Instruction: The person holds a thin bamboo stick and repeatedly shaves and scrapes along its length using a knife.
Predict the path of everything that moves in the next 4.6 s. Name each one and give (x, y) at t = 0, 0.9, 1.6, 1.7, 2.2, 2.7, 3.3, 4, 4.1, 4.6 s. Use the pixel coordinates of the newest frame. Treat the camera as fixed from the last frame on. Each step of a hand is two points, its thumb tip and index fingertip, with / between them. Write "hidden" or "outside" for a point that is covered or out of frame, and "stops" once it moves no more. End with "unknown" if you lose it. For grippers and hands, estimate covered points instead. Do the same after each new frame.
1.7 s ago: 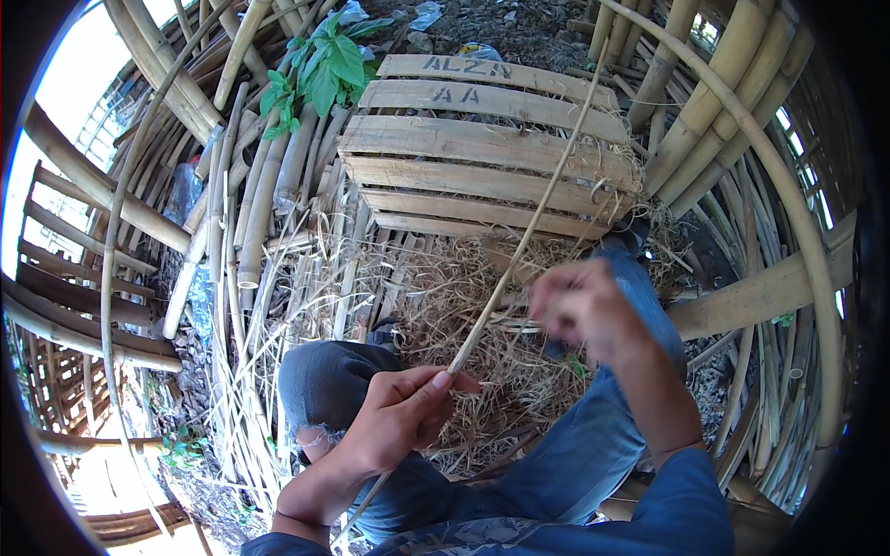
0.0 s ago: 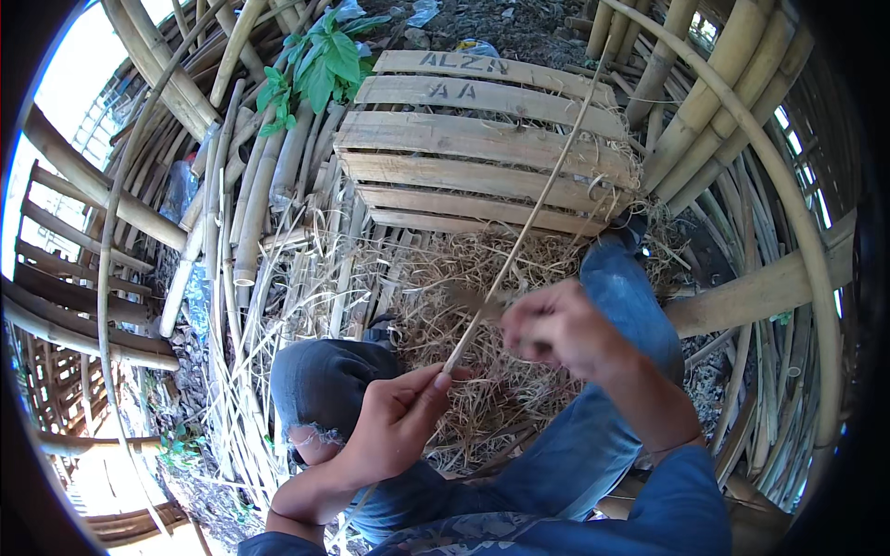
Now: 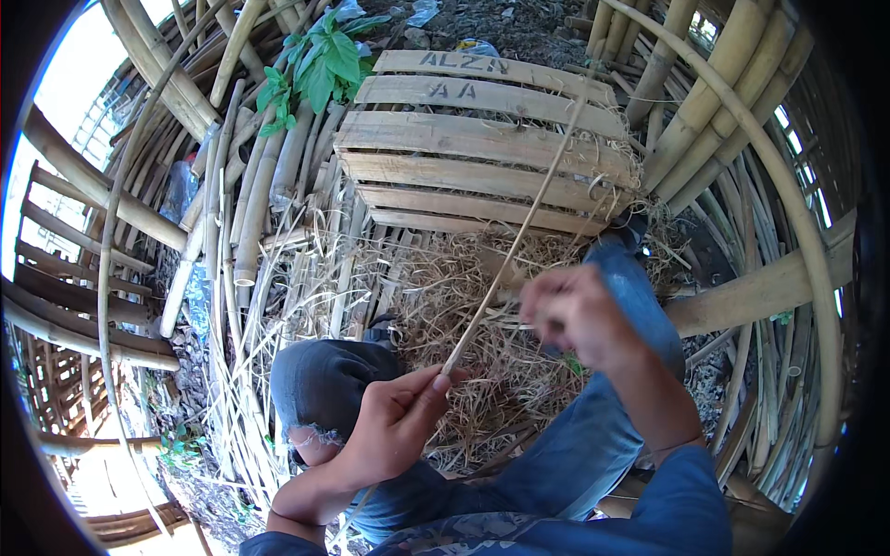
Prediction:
thin bamboo stick: (498, 282) (505, 269) (513, 271) (511, 271) (498, 255) (506, 259) (490, 258) (508, 257) (521, 263) (514, 255)
small knife: (517, 278) (532, 288) (475, 347) (473, 347) (547, 264) (457, 350) (481, 305) (541, 225) (581, 194) (533, 242)
left hand: (448, 383)/(466, 374) (447, 376)/(451, 362) (454, 377)/(454, 363) (455, 377)/(455, 361) (442, 373)/(443, 357) (454, 371)/(456, 367) (445, 371)/(441, 348) (444, 388)/(443, 366) (446, 396)/(446, 376) (439, 398)/(438, 377)
right hand: (531, 295)/(530, 318) (540, 298)/(539, 320) (486, 346)/(487, 361) (488, 345)/(489, 358) (551, 280)/(549, 300) (459, 366)/(490, 361) (475, 327)/(505, 328) (550, 240)/(557, 270) (584, 208)/(587, 245) (546, 252)/(554, 279)

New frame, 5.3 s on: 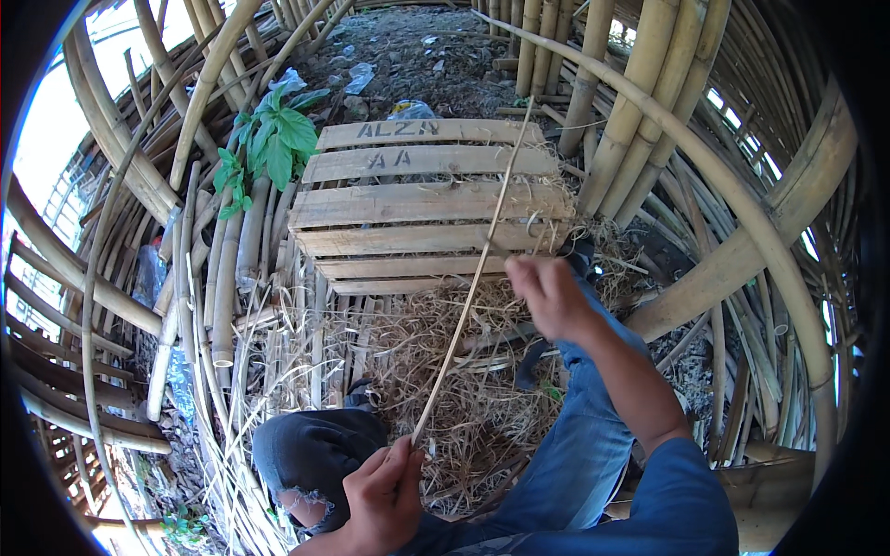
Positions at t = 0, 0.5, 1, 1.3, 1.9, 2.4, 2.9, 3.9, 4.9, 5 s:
thin bamboo stick: (466, 309) (478, 293) (488, 298) (407, 321) (413, 343) (416, 343) (416, 347) (429, 336) (455, 324) (453, 322)
small knife: (506, 256) (520, 227) (538, 215) (586, 203) (424, 382) (417, 367) (433, 280) (447, 267) (544, 175) (528, 196)
left hand: (415, 454)/(414, 446) (418, 459)/(418, 456) (423, 458)/(424, 452) (395, 412)/(405, 405) (409, 412)/(412, 399) (412, 410)/(417, 396) (415, 414)/(415, 403) (417, 427)/(418, 417) (426, 429)/(435, 416) (420, 419)/(434, 407)
right hand: (522, 250)/(531, 289) (536, 227)/(541, 265) (546, 215)/(549, 257) (579, 216)/(564, 238) (430, 386)/(453, 377) (432, 360)/(453, 357) (440, 300)/(462, 301) (464, 259)/(481, 267) (549, 181)/(549, 201) (523, 207)/(525, 227)

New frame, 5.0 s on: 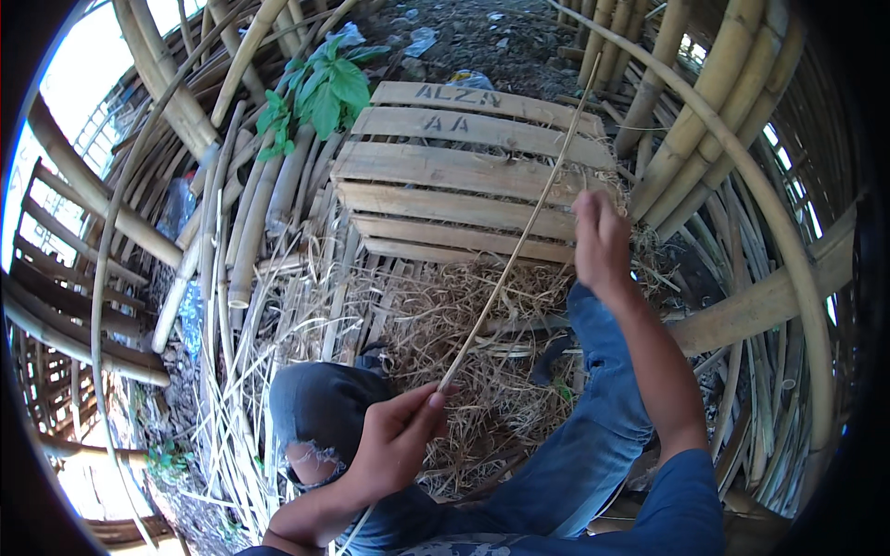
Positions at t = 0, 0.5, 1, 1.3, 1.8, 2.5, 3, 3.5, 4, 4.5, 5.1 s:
thin bamboo stick: (489, 302) (448, 304) (454, 306) (463, 299) (468, 304) (499, 291) (480, 285) (501, 301) (477, 293) (392, 217) (408, 216)
small knife: (585, 188) (451, 317) (462, 292) (473, 272) (491, 247) (540, 209) (498, 260) (560, 195) (576, 165) hidden hidden
black smartphone: hidden hidden hidden hidden hidden hidden hidden hidden hidden (621, 449) (604, 445)
left hand: (437, 396)/(453, 386) (427, 379)/(444, 376) (425, 384)/(443, 382) (429, 388)/(446, 387) (432, 399)/(448, 398) (434, 417)/(448, 414) (426, 403)/(445, 414) (430, 418)/(449, 430) (409, 416)/(420, 432) (356, 379)/(366, 363) (352, 353)/(371, 366)
right hand: (580, 198)/(577, 218) (463, 335)/(485, 338) (474, 307)/(499, 310) (490, 288)/(508, 290) (509, 251)/(524, 261) (560, 208)/(566, 221) (518, 257)/(531, 262) (564, 210)/(569, 224) (595, 179)/(598, 191) (667, 414)/(661, 424) (592, 439)/(606, 462)

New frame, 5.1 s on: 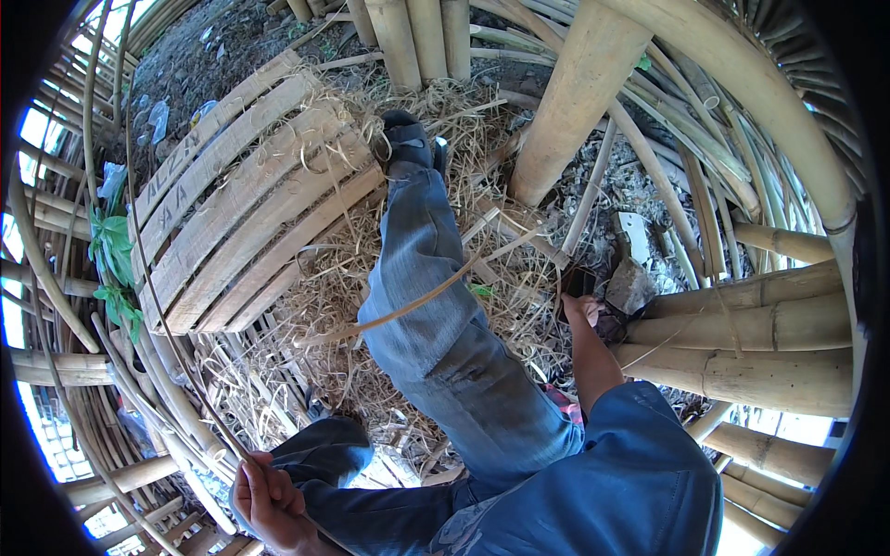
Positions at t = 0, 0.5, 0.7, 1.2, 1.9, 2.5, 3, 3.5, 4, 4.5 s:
thin bamboo stick: (172, 342) (167, 334) (168, 337) (156, 373) (195, 350) (203, 347) (195, 347) (191, 330) (134, 404) (145, 392)
small knife: hidden hidden hidden hidden (216, 376) (214, 365) (213, 350) (193, 322) (115, 287) (105, 370)
left hand: (235, 465)/(257, 460) (234, 458)/(254, 452) (230, 456)/(248, 448) (222, 464)/(227, 447) (283, 491)/(288, 467) (326, 504)/(320, 497) (322, 511)/(320, 496) (323, 516)/(326, 499) (301, 531)/(303, 517) (167, 395)/(168, 398)
right hand: (559, 294)/(592, 300) (567, 301)/(610, 304) (572, 268)/(597, 271) (178, 434)/(213, 416) (209, 394)/(224, 389) (219, 385)/(237, 386) (217, 379)/(234, 397) (191, 354)/(213, 369) (108, 321)/(156, 346) (131, 375)/(155, 362)

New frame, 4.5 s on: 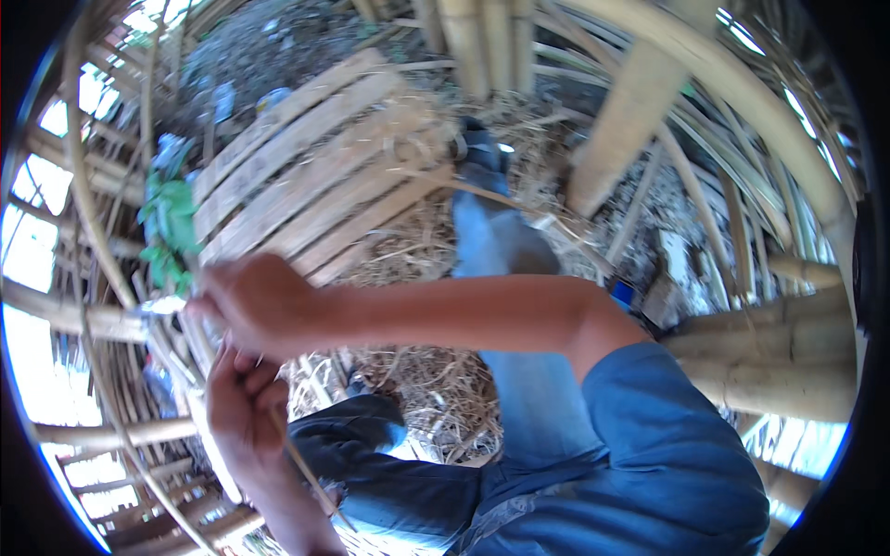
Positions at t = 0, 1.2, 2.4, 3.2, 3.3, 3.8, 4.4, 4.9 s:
thin bamboo stick: (209, 334) (267, 280) (287, 264) (302, 242) (313, 245) (305, 243) (306, 252) (271, 269)
small knife: (174, 304) (288, 327) (297, 240) (302, 237) (305, 175) (301, 219) (314, 169) (328, 150)
left hand: (230, 339)/(233, 341) (296, 340)/(316, 351) (338, 373)/(346, 378) (350, 370)/(360, 378) (354, 376)/(363, 384) (352, 382)/(366, 392) (346, 391)/(364, 403) (329, 402)/(347, 411)
right hand: (203, 312)/(229, 305) (291, 278)/(310, 284) (307, 219)/(328, 234) (302, 190)/(325, 206) (307, 171)/(326, 188) (308, 183)/(323, 190) (336, 132)/(344, 143) (354, 150)/(372, 170)

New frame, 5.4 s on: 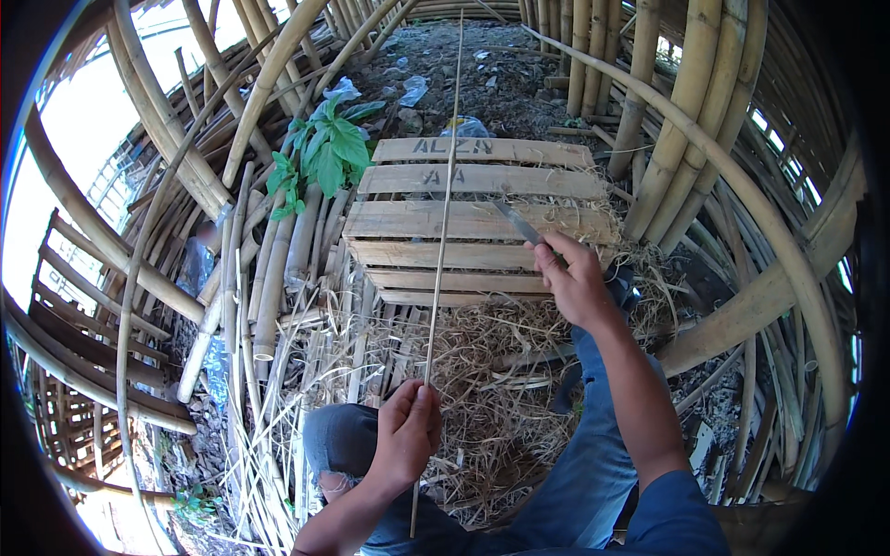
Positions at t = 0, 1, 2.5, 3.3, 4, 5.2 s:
thin bamboo stick: (439, 271) (499, 303) (498, 293) stops
small knife: (528, 232) (454, 401) (470, 369) (477, 353) (485, 341) (505, 311)
left hand: (425, 385)/(435, 405) (448, 396)/(457, 422) (449, 398)/(455, 423) (452, 414)/(452, 427) stops
right hand: (532, 253)/(530, 254) (463, 397)/(469, 409) (486, 363)/(486, 373) (491, 356)/(492, 366) (497, 346)/(501, 360) (529, 325)/(528, 332)

